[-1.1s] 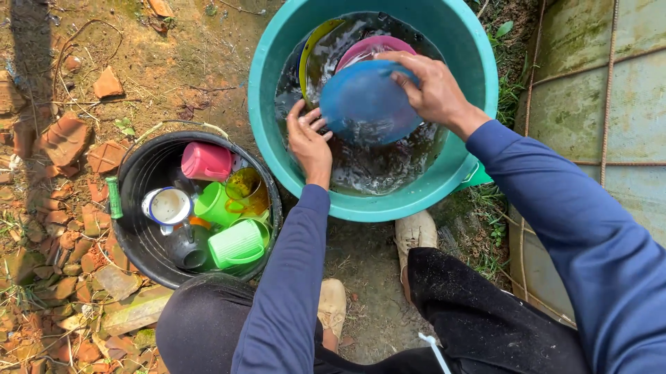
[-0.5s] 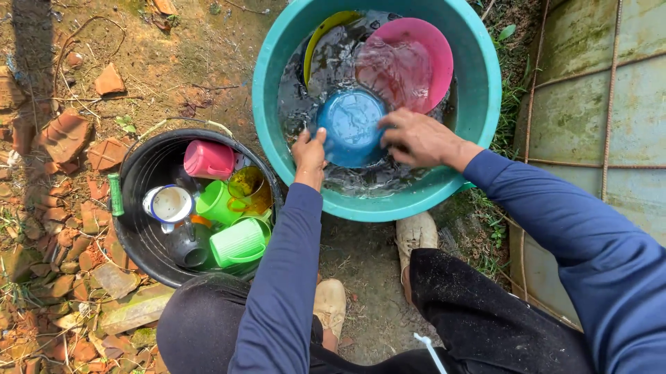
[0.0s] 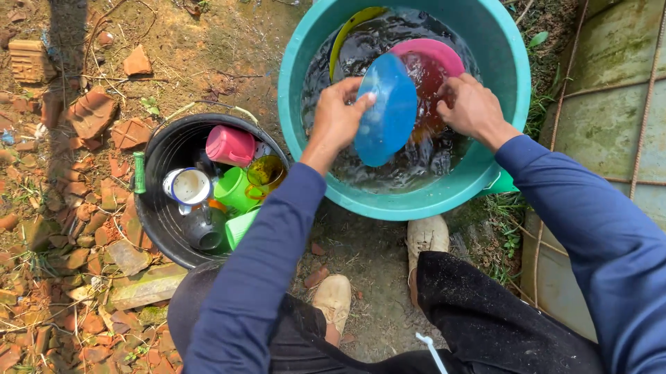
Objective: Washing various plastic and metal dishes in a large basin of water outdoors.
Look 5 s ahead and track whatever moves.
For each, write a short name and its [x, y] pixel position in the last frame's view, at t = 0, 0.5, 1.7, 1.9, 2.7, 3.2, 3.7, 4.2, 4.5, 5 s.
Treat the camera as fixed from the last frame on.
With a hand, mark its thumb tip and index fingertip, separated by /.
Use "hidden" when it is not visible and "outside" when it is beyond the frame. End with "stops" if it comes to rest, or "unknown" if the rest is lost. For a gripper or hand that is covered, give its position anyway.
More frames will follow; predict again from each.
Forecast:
blue plastic bowl: [386, 110] [193, 173] [214, 154] stops
pink plastic bowl: [427, 79] [405, 107] [394, 87] [409, 77] [397, 107] [384, 114] [370, 120] [365, 116] [376, 116] [396, 129]
left hand: [368, 95]/[365, 84] [128, 192]/[130, 183] [218, 116]/[189, 91] [292, 118]/[279, 95] [346, 110]/[334, 110] [339, 116]/[344, 113] [323, 113]/[329, 112] [326, 119]/[327, 116] [341, 127]/[328, 124] [370, 135]/[346, 120]
right hand: [439, 106]/[442, 96] [443, 100]/[467, 70] [425, 102]/[434, 96] [444, 89]/[451, 76] [435, 98]/[437, 90] [418, 105]/[413, 114] [378, 169]/[381, 133] [385, 141]/[382, 112] [418, 111]/[424, 111] [410, 109]/[407, 100]

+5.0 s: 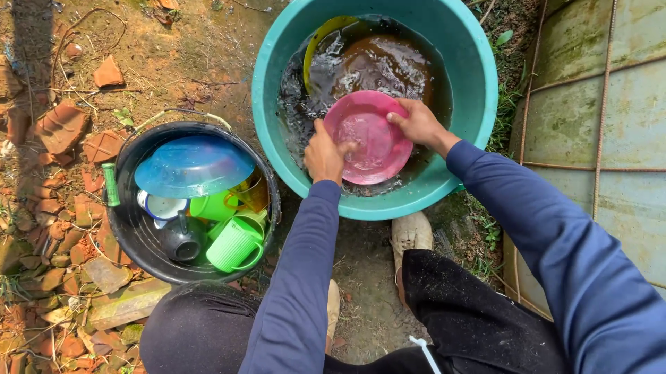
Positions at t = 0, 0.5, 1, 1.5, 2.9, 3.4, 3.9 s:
pink plastic bowl: [368, 137] [363, 135] [363, 133] [354, 115] [357, 119] [349, 128] [356, 132]
left hand: [349, 142]/[324, 128] [334, 109]/[321, 116] [339, 106]/[321, 125] [328, 115]/[318, 103] [311, 122]/[316, 123] [321, 127]/[312, 121] [328, 117]/[325, 126]
right hand: [386, 114]/[383, 105] [384, 116]/[383, 113] [381, 110]/[384, 100] [402, 96]/[393, 111] [341, 167]/[324, 139] [379, 144]/[367, 146] [368, 130]/[360, 101]

